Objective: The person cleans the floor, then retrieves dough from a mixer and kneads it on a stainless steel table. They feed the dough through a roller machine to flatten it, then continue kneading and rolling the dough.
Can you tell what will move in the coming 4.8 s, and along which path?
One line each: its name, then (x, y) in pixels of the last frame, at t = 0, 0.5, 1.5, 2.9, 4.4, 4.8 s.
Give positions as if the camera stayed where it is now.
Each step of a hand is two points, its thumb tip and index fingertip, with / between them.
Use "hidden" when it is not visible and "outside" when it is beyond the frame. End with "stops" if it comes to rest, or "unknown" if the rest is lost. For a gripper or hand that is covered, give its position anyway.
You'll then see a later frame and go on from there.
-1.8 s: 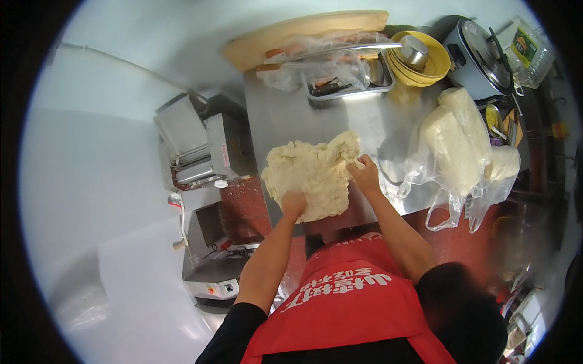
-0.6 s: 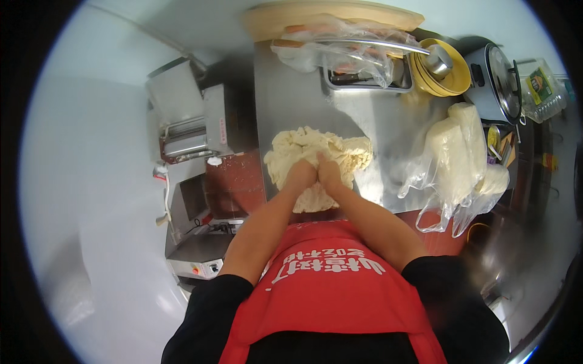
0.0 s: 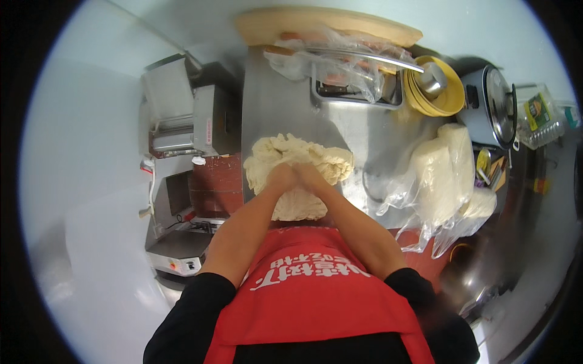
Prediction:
left hand: (293, 178)/(290, 179) (295, 172)/(294, 172) (306, 187)/(302, 188) (290, 203)/(286, 205) (281, 190)/(281, 192) (281, 187)/(281, 186)
right hand: (293, 166)/(299, 175) (332, 167)/(343, 157) (308, 177)/(307, 186) (287, 195)/(296, 198) (301, 177)/(311, 179) (307, 172)/(315, 170)

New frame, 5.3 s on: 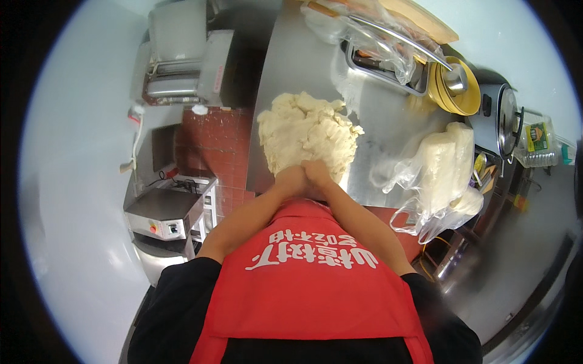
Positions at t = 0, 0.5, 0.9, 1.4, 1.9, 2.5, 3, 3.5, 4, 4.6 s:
left hand: (310, 182)/(303, 180) (308, 185)/(301, 181) (300, 174)/(296, 173) (303, 159)/(299, 160) (309, 154)/(305, 154) (292, 134)/(289, 136) (298, 124)/(294, 125) (311, 151)/(305, 152) (307, 150)/(299, 151) (289, 153)/(283, 157)
right hand: (301, 164)/(303, 170) (297, 166)/(301, 172) (304, 151)/(306, 160) (303, 148)/(305, 156) (314, 139)/(312, 146) (305, 127)/(304, 134) (307, 122)/(306, 126) (317, 142)/(315, 148) (312, 139)/(308, 146) (341, 138)/(338, 138)

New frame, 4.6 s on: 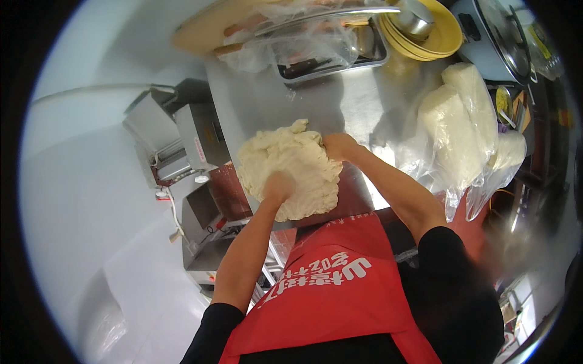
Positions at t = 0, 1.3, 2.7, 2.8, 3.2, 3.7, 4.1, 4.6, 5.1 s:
large pale lump of dough: (291, 171) (288, 170) (290, 171) (289, 173) (282, 166) (278, 155) (284, 170) (286, 166) (286, 170)
left hand: (288, 185)/(286, 189) (287, 179)/(285, 184) (282, 185)/(282, 184) (252, 187)/(251, 183) (235, 168)/(232, 156) (253, 166)/(238, 149) (237, 170)/(237, 149) (243, 185)/(240, 164) (234, 167)/(231, 148)
right hand: (330, 149)/(329, 149) (328, 169)/(328, 169) (325, 167)/(328, 173) (338, 153)/(339, 155) (321, 163)/(318, 137) (322, 161)/(316, 144) (325, 153)/(325, 131) (336, 171)/(333, 151) (318, 122)/(312, 116)

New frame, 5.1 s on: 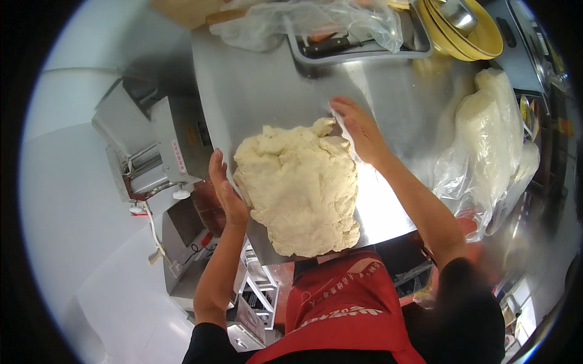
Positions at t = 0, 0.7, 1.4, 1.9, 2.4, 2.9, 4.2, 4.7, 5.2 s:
left hand: (225, 183)/(220, 155) (239, 162)/(243, 139) (260, 147)/(264, 128) (282, 128)/(281, 125) (283, 130)/(283, 116) (266, 129)/(267, 120) (293, 198)/(290, 201) (303, 198)/(296, 206) (274, 195)/(269, 195)
right hand: (347, 122)/(336, 114) (336, 130)/(323, 135) (321, 136)/(310, 124) (293, 140)/(293, 128) (286, 137)/(286, 126) (294, 123)/(297, 119) (312, 184)/(322, 193) (309, 192)/(311, 199) (319, 167)/(328, 178)

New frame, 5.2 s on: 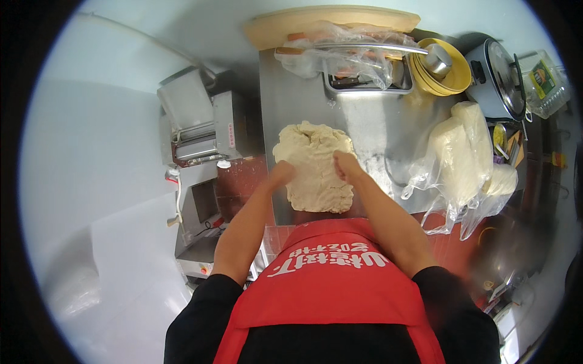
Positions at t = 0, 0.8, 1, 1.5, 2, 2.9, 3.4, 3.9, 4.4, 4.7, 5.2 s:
left hand: (294, 177)/(291, 177) (300, 165)/(298, 168) (314, 189)/(312, 192) (326, 197)/(322, 197) (325, 214)/(321, 214) (340, 208)/(336, 207) (306, 198)/(305, 197) (311, 197)/(310, 199) (319, 180)/(317, 181) (318, 180)/(316, 183) (301, 182)/(301, 181)
right hand: (330, 157)/(335, 165) (329, 149)/(333, 157) (329, 177)/(331, 184) (324, 185)/(326, 192) (340, 202)/(345, 208) (337, 190)/(338, 197) (309, 186)/(315, 189) (313, 189)/(316, 194) (323, 165)/(322, 173) (319, 172)/(320, 177) (312, 163)/(316, 169)

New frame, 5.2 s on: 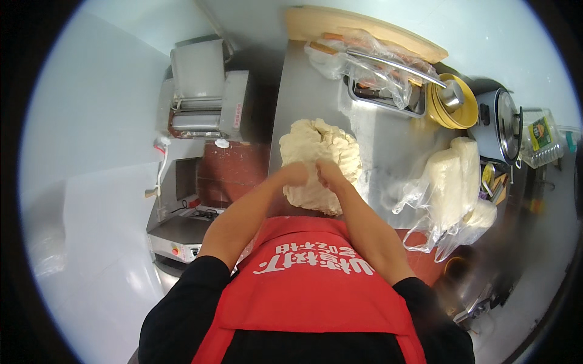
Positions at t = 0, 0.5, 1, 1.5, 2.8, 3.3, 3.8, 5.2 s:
left hand: (297, 179)/(297, 178) (310, 161)/(306, 164) (315, 161)/(312, 161) (329, 165)/(323, 166) (304, 180)/(300, 181) (306, 150)/(304, 150) (322, 145)/(319, 148) (299, 157)/(296, 158)
right hand: (316, 162)/(319, 169) (309, 148)/(309, 156) (318, 149)/(321, 155) (331, 155)/(328, 161) (329, 173)/(329, 177) (325, 142)/(330, 149) (324, 136)/(322, 142) (300, 148)/(304, 152)

